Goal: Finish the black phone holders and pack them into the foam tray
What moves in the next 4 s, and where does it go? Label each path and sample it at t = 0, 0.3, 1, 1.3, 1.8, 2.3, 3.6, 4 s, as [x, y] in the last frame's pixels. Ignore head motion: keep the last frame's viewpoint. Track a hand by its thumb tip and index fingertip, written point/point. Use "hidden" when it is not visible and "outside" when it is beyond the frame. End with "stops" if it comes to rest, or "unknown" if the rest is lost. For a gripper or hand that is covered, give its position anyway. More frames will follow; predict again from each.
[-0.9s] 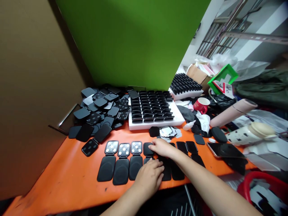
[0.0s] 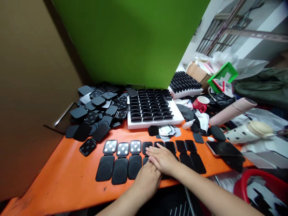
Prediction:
black square cover plate: hidden hidden [153, 131] [152, 131] [153, 131] [143, 142] [135, 147] [135, 147]
left hand: [161, 174]/[166, 167] [162, 175]/[166, 165] [146, 175]/[153, 169] [141, 176]/[147, 169] [141, 175]/[147, 168] stops

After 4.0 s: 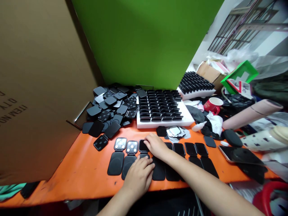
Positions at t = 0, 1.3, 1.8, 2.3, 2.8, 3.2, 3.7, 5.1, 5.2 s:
black square cover plate: hidden [161, 131] [161, 132] [155, 140] [132, 147] stops
right hand: [145, 141]/[145, 143] [166, 137]/[164, 129] [165, 135]/[165, 131] [158, 138]/[159, 141] [135, 139]/[133, 143] [135, 142]/[132, 143] [134, 143]/[131, 143] [160, 141]/[157, 136] [165, 137]/[161, 130]

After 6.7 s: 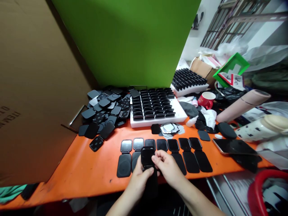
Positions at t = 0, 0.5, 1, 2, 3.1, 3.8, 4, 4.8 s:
black folding phone holder: [149, 171] [149, 171] [148, 170] [150, 172] [152, 172] [153, 187] [155, 181] [149, 166]
black square cover plate: [148, 157] [148, 157] [148, 158] [149, 157] [152, 157] [153, 174] [156, 167] [150, 149]
left hand: [154, 168]/[150, 154] [153, 170]/[150, 155] [152, 170]/[149, 156] [150, 157]/[151, 156] [152, 161]/[152, 155] [154, 176]/[154, 167] [159, 180]/[162, 176] [145, 157]/[157, 160]
right hand: [153, 156]/[156, 162] [153, 157]/[156, 163] [152, 157]/[156, 163] [154, 152]/[157, 164] [157, 153]/[157, 159] [156, 166]/[162, 175] [160, 160]/[162, 170] [199, 154]/[195, 160]

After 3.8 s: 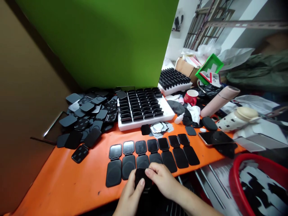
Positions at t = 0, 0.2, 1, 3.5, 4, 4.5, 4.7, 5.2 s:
black folding phone holder: [144, 191] [146, 185] [140, 170] hidden [90, 172] [99, 166] [97, 167] [97, 167]
dark grey cloth: [176, 107] [176, 107] [176, 107] [135, 166] [140, 169] [131, 158] [126, 159] [114, 160]
black square cover plate: [143, 178] [146, 171] [139, 152] hidden [92, 157] [101, 153] stops
left hand: [145, 180]/[145, 170] [150, 183]/[153, 178] [134, 161]/[147, 163] [132, 189]/[140, 167] [91, 173]/[83, 161] [105, 178]/[104, 159] [110, 184]/[110, 160] [111, 186]/[109, 163]
right hand: [146, 169]/[153, 177] [150, 162]/[153, 172] [186, 150]/[184, 156] [132, 169]/[134, 156] [144, 169]/[143, 158] [129, 162]/[127, 145] [118, 168]/[122, 149] [107, 173]/[111, 151]

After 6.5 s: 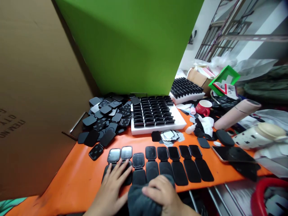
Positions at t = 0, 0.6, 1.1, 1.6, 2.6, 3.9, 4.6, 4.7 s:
dark grey cloth: [146, 197] [151, 165] [152, 182] [166, 169] [176, 167] [181, 192] [185, 184] [188, 166]
left hand: [128, 188]/[133, 167] [141, 193]/[142, 167] [132, 188]/[144, 168] [156, 195]/[157, 171] [157, 191]/[162, 170] [162, 187]/[169, 173] [162, 188]/[169, 173] [164, 190]/[169, 173]
right hand: [149, 204]/[142, 189] [145, 174]/[145, 156] [157, 200]/[149, 188] [165, 191]/[161, 169] [182, 171]/[181, 167] [191, 200]/[182, 187] [196, 192]/[193, 186] [196, 177]/[191, 169]

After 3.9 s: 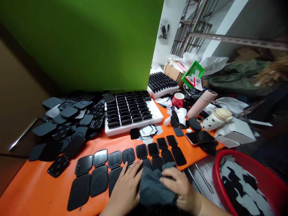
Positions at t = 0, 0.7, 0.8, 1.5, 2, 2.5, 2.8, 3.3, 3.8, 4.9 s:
black folding phone holder: [176, 149] [176, 149] [176, 149] [176, 149] [176, 149] [176, 149] [176, 149] [176, 149] [176, 149] [152, 177]
dark grey cloth: [156, 186] [160, 177] [163, 159] [154, 152] [167, 142] [173, 161] [168, 166] [191, 123] [166, 108] [166, 108]
left hand: [141, 185]/[147, 169] [141, 186]/[147, 169] [143, 186]/[147, 169] [143, 185]/[147, 169] [144, 186]/[147, 168] [144, 186]/[147, 169] [144, 185]/[147, 169] [143, 185]/[147, 169] [143, 186]/[147, 169] [151, 185]/[153, 170]
right hand: [166, 190]/[158, 180] [170, 181]/[167, 176] [170, 167]/[166, 161] [157, 156]/[158, 153] [169, 153]/[168, 144] [178, 168]/[174, 154] [175, 174]/[172, 165] [195, 118]/[195, 115] [174, 132]/[175, 130] [154, 148]/[150, 150]

